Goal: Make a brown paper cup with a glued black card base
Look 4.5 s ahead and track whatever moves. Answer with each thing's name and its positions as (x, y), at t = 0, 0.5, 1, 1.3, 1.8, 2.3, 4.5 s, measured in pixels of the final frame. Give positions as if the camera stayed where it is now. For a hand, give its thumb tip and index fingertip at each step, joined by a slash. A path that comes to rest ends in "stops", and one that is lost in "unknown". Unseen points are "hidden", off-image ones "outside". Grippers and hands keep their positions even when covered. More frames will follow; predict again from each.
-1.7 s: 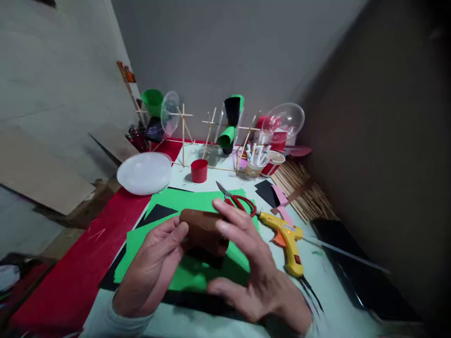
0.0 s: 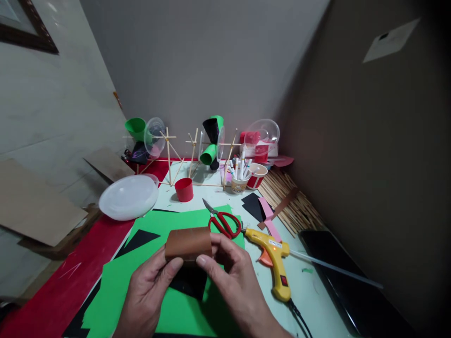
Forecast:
brown paper tube: (189, 244) (187, 246) (188, 249) (188, 250) (190, 252) (170, 245) (183, 220)
yellow hot glue gun: (273, 254) (273, 254) (273, 254) (273, 254) (273, 254) (273, 254) (253, 238)
left hand: (186, 255)/(189, 245) (187, 250)/(184, 234) (191, 255)/(183, 236) (188, 248)/(185, 235) (187, 249)/(191, 235) (169, 242)/(170, 232) (179, 224)/(185, 220)
right hand: (197, 256)/(193, 246) (194, 257)/(193, 250) (197, 252)/(200, 260) (194, 251)/(200, 259) (197, 251)/(199, 248) (269, 261)/(269, 261) (246, 260)/(239, 244)

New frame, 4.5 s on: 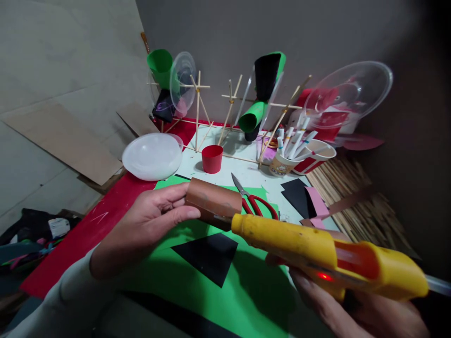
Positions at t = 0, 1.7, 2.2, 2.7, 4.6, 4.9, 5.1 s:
brown paper tube: (214, 203) (214, 201) (211, 199) (206, 194) (199, 191) (200, 195) (205, 196)
yellow hot glue gun: (321, 255) (327, 274) (329, 269) (325, 262) (297, 216) (309, 221) (305, 225)
left hand: (208, 207)/(217, 203) (209, 212)/(218, 204) (204, 209)/(214, 197) (201, 206)/(198, 208) (198, 192)/(199, 181) (200, 196)/(202, 185) (206, 201)/(207, 187)
right hand: (298, 279)/(286, 250) (306, 281)/(282, 247) (324, 295)/(308, 247) (307, 292)/(296, 238) (302, 211)/(289, 215) (323, 231)/(329, 249) (313, 236)/(317, 253)

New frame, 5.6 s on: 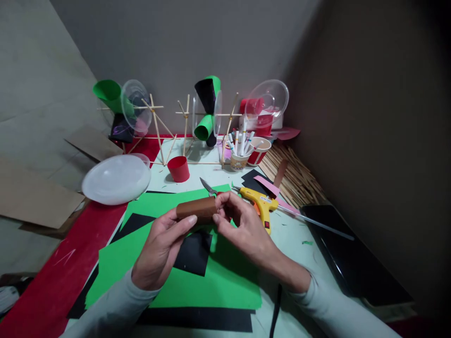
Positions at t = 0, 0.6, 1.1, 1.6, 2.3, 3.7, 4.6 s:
brown paper tube: (197, 210) (200, 213) (204, 211) (197, 210) (208, 217) (202, 234) (235, 258)
left hand: (200, 216)/(202, 204) (208, 218)/(206, 204) (209, 219)/(208, 202) (201, 217)/(201, 201) (201, 221)/(204, 215) (198, 215)/(208, 201) (224, 239)/(235, 224)
right hand: (214, 217)/(217, 212) (217, 223)/(214, 206) (222, 215)/(217, 201) (216, 222)/(215, 219) (196, 252)/(214, 178) (183, 263)/(194, 198) (229, 275)/(253, 218)

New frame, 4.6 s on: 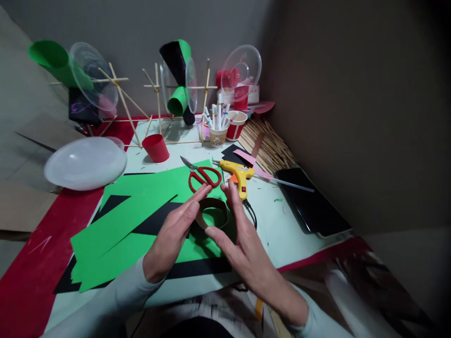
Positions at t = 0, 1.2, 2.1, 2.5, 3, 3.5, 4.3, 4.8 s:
brown paper tube: (212, 215) (205, 219) (214, 207) (211, 154) (154, 81) (129, 54) (160, 100) (166, 110)
left hand: (200, 199)/(212, 188) (167, 206)/(185, 194) (142, 192)/(164, 193) (78, 143)/(108, 162) (136, 97)/(147, 103) (93, 19)/(106, 71) (152, 88)/(155, 103) (158, 98)/(149, 118)
right hand: (206, 227)/(228, 181) (253, 220)/(247, 194) (212, 223)/(221, 197) (217, 152)/(224, 135) (152, 89)/(174, 66) (173, 47)/(172, 54) (160, 93)/(157, 95) (170, 98)/(165, 107)

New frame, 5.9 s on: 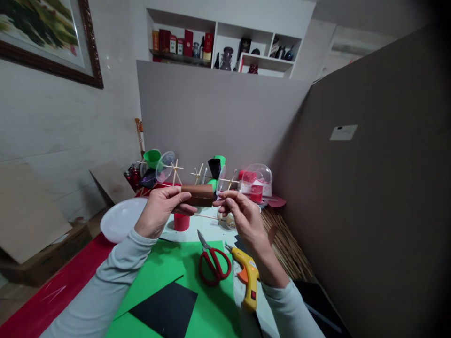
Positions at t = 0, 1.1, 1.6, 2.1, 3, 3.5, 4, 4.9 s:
brown paper tube: (198, 195) (196, 190) (200, 196) (211, 196) (206, 198) (206, 198) (204, 197) (206, 202)
left hand: (198, 194)/(191, 197) (191, 188)/(189, 191) (200, 191)/(201, 196) (209, 197)/(209, 200) (206, 202)/(202, 198) (209, 204)/(201, 198) (205, 200)/(198, 197) (204, 202)/(202, 199)
right hand: (224, 197)/(221, 194) (219, 205)/(216, 209) (214, 207)/(217, 199) (214, 202)/(213, 207) (205, 204)/(203, 208) (205, 205)/(206, 211) (207, 207)/(208, 200) (211, 199)/(217, 216)

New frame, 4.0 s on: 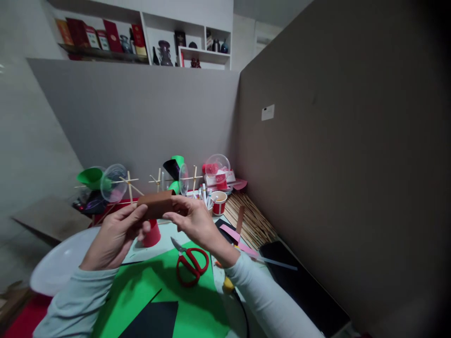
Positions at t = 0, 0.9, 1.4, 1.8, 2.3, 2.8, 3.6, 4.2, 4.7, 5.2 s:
brown paper tube: (156, 205) (159, 209) (162, 207) (162, 207) (158, 207) (157, 205) (163, 228) (148, 265) (140, 292) (149, 307)
left hand: (155, 208)/(152, 206) (158, 210)/(159, 207) (163, 212)/(162, 211) (157, 208)/(156, 211) (154, 212)/(147, 211) (156, 208)/(152, 209) (131, 206)/(127, 199) (96, 259)/(108, 252) (134, 312)/(133, 263) (154, 330)/(152, 287)
right hand: (160, 214)/(161, 206) (160, 205)/(174, 219) (163, 207)/(173, 214) (164, 206)/(173, 212) (159, 212)/(160, 209) (165, 206)/(164, 216) (168, 223)/(174, 229) (152, 285)/(148, 285) (141, 311)/(147, 311) (159, 303)/(162, 267)

